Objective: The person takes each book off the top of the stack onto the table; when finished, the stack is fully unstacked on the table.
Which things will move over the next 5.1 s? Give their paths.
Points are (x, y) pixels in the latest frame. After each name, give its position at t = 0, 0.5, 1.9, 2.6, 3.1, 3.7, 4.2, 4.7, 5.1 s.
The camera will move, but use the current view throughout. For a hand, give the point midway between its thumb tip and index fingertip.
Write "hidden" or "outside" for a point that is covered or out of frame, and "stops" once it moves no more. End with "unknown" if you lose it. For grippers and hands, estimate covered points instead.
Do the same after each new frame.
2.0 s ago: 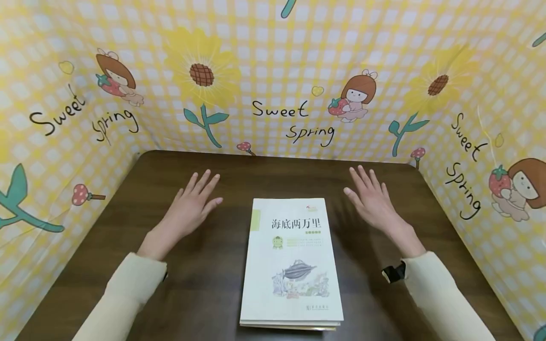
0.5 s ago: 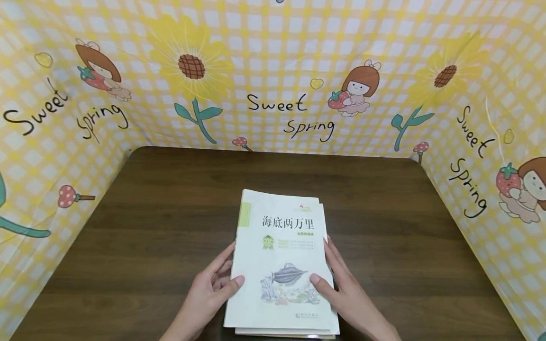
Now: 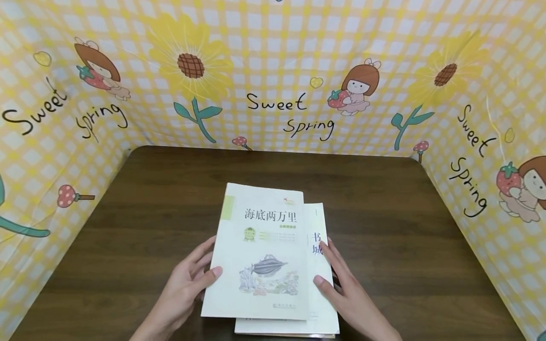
white book with submarine drawing: (259, 249) (219, 202) hidden (172, 176) stops
white magazine with dark picture: (318, 269) (318, 269) (318, 269) (318, 269) (318, 269) (318, 269) (282, 261) (271, 235) (257, 184)
left hand: (212, 250) (173, 210) unknown
right hand: (308, 258) (309, 260) (311, 261) (312, 259) (313, 259) (311, 258) (308, 257) (309, 263) (309, 271)

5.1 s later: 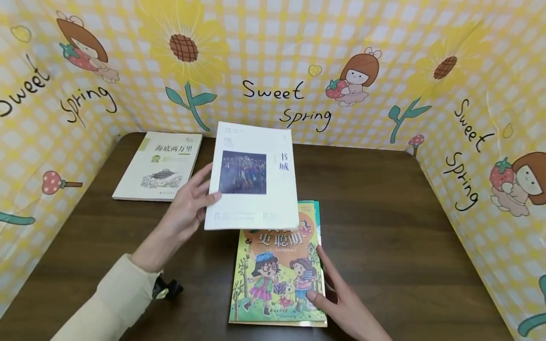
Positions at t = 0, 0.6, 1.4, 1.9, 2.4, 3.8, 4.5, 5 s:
white magazine with dark picture: (253, 175) (234, 150) (226, 169) (222, 163) stops
orange and green cartoon children's book: (278, 265) (278, 265) (278, 265) (278, 265) (279, 260) (290, 246) (269, 158) (276, 155)
left hand: (208, 178) (197, 148) (191, 166) (231, 241) (239, 255) (251, 241) (231, 159) (245, 152)
right hand: (303, 263) (303, 264) (305, 264) (305, 263) (306, 263) (308, 251) (311, 252) (312, 254)

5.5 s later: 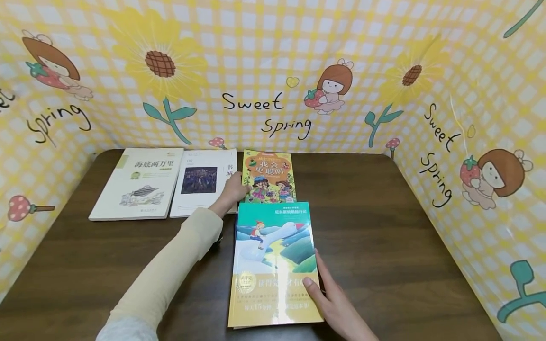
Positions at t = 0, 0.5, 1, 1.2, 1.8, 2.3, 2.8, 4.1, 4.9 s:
teal and yellow book: (275, 261) (275, 261) (275, 261) (275, 261) (275, 257) (278, 257) (290, 261) (333, 156) (325, 171)
left hand: (239, 179) (234, 190) (232, 267) (232, 270) (234, 265) (235, 266) (236, 270) stops
right hand: (300, 259) (299, 259) (300, 258) (298, 258) (298, 256) (299, 259) (313, 262) (348, 162) (338, 174)

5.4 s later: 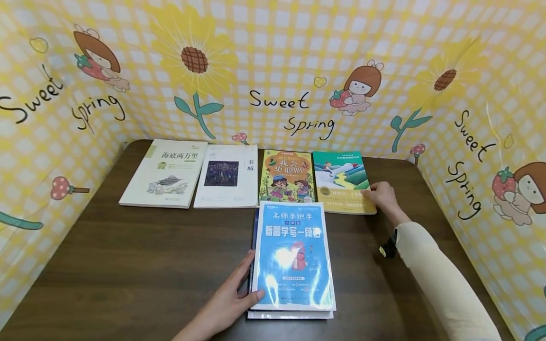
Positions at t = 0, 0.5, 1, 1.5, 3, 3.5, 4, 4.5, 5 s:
light blue book with white border: (293, 255) (293, 255) (293, 255) (294, 259) (355, 222) (394, 182) (401, 175) (401, 179) (396, 181)
right hand: (354, 192) (350, 189) (309, 250) (311, 259) (374, 228) (409, 190) (409, 180) (410, 185) unknown

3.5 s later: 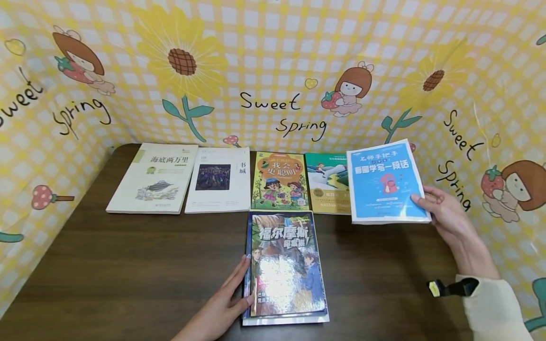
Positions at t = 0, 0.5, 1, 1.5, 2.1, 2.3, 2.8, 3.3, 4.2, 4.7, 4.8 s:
Sherlock Holmes illustrated book: (286, 264) (286, 264) (286, 264) (286, 264) (286, 264) (286, 264) (286, 264) (288, 264) (352, 254) (418, 239) (418, 243)

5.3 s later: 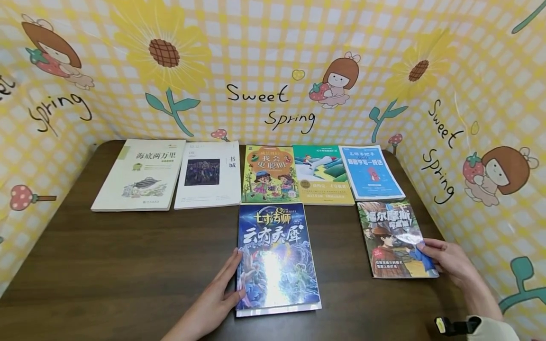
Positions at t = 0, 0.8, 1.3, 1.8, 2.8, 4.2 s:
dark blue fantasy book: (276, 257) (276, 257) (276, 257) (276, 257) (281, 254) (354, 244)
right hand: (407, 241) (409, 243) (354, 221) (293, 246) (297, 248) (370, 239)

